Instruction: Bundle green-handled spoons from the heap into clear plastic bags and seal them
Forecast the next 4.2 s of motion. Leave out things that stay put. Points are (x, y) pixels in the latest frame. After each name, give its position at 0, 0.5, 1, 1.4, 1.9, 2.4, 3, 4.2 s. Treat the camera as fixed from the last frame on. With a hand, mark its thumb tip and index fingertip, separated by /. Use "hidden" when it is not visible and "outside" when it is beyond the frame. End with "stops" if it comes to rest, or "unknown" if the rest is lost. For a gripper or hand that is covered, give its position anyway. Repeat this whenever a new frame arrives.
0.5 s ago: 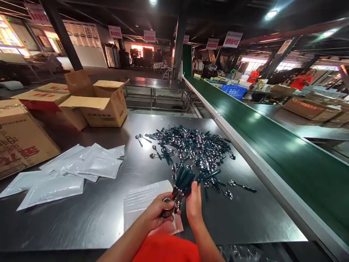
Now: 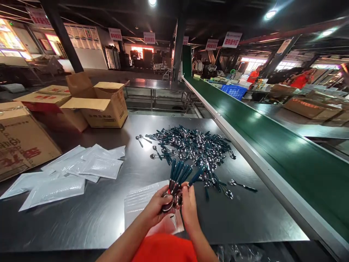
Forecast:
bunch of green-handled spoons: (176, 187) (179, 183) (180, 198) (180, 200) (162, 197) (161, 192) (166, 191) (168, 198)
green-handled spoon: (206, 189) (206, 189) (206, 189) (206, 189) (206, 189) (216, 190) (189, 197) hidden
left hand: (175, 196)/(176, 187) (178, 190)/(178, 186) (173, 193)/(180, 205) (176, 196)/(176, 210) (163, 195)/(161, 203) (162, 191)/(160, 200) (161, 190)/(164, 196) (163, 192)/(166, 205)
right hand: (186, 184)/(181, 186) (174, 186)/(176, 184) (181, 186)/(182, 177) (182, 197)/(176, 187) (208, 196)/(209, 196) (222, 194)/(220, 197) (209, 192)/(208, 189) (184, 193)/(183, 189)

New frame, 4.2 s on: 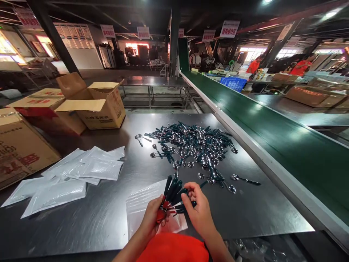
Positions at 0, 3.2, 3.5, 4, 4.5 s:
bunch of green-handled spoons: (169, 199) (169, 192) (169, 194) (170, 196) (171, 199)
left hand: (164, 193)/(167, 206) (165, 192)/(167, 201) stops

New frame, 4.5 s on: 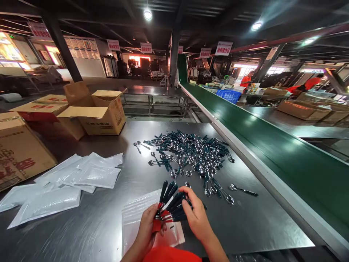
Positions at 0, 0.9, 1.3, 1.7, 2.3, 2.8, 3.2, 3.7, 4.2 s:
bunch of green-handled spoons: (168, 207) (170, 213) (170, 217) (169, 219) (200, 224) (200, 229) (197, 222) (192, 215) (179, 200)
white padded plastic bag: (152, 227) (152, 227) (152, 227) (152, 227) (152, 227) (150, 220) (148, 223) (146, 228) (148, 217)
left hand: (160, 202)/(163, 209) (164, 206)/(162, 216) (163, 207)/(162, 220) (163, 207)/(161, 224) (169, 227)/(168, 229) (177, 231)/(175, 231) (170, 222)/(170, 221) (173, 224)/(174, 220) (179, 214)/(178, 215)
right hand: (184, 198)/(179, 191) (183, 199)/(181, 193) (177, 201)/(176, 205) (177, 203)/(178, 198) (208, 214)/(212, 220) (211, 222)/(213, 228) (208, 214)/(212, 219) (198, 212)/(200, 214) (183, 203)/(187, 184)

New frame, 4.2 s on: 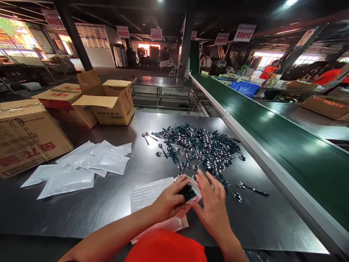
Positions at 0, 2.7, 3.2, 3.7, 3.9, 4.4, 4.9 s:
white padded plastic bag: (172, 213) (182, 200) (172, 206) (183, 211) (181, 214) (186, 215) (182, 199)
left hand: (188, 206)/(185, 206) (180, 191)/(189, 192) (167, 188)/(171, 198) (177, 186)/(181, 198) (175, 186)/(182, 195) (172, 196)/(180, 209) (169, 189)/(172, 178)
right hand: (192, 196)/(196, 178) (178, 191)/(183, 193) (262, 206)/(257, 207) unknown

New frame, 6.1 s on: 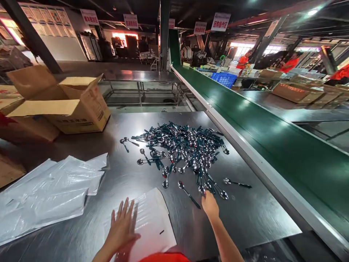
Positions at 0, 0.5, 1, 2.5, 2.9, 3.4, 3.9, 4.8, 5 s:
bunch of green-handled spoons: hidden hidden (210, 187) (202, 184) (210, 188) (201, 178) (200, 208) (194, 202) (192, 199)
left hand: (132, 231)/(130, 202) (132, 237)/(136, 200) (132, 239)/(136, 202) unknown
right hand: (206, 197)/(203, 195) (217, 184)/(215, 182) (215, 184)/(208, 184) (201, 173)/(205, 174) (203, 176)/(205, 178) (198, 179)/(194, 179) (195, 201)/(192, 198) (188, 196)/(189, 195) (186, 194)/(186, 192)

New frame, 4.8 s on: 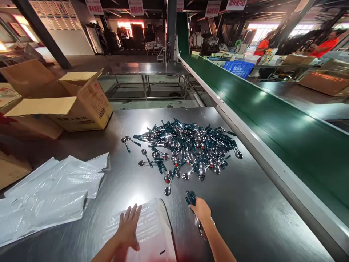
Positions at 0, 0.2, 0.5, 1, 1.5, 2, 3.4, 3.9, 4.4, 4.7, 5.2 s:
bunch of green-handled spoons: (198, 213) (196, 210) (195, 181) (198, 186) (191, 217) (166, 245) (175, 238) (177, 245) (178, 249) (182, 242) outside
left hand: (135, 250)/(138, 206) (136, 251)/(138, 207) (137, 252)/(138, 209) (136, 248)/(138, 208) (164, 241)/(157, 206) (156, 242)/(168, 227) outside/(170, 238) unknown
right hand: (192, 206)/(193, 204) (190, 203)/(190, 200) (193, 170)/(196, 174) (193, 180)/(195, 178) (186, 204)/(189, 204) (167, 225)/(170, 216) (171, 222)/(183, 212) (172, 232)/(189, 220) (177, 233)/(190, 225) (179, 236)/(190, 229) (182, 248)/(192, 233)

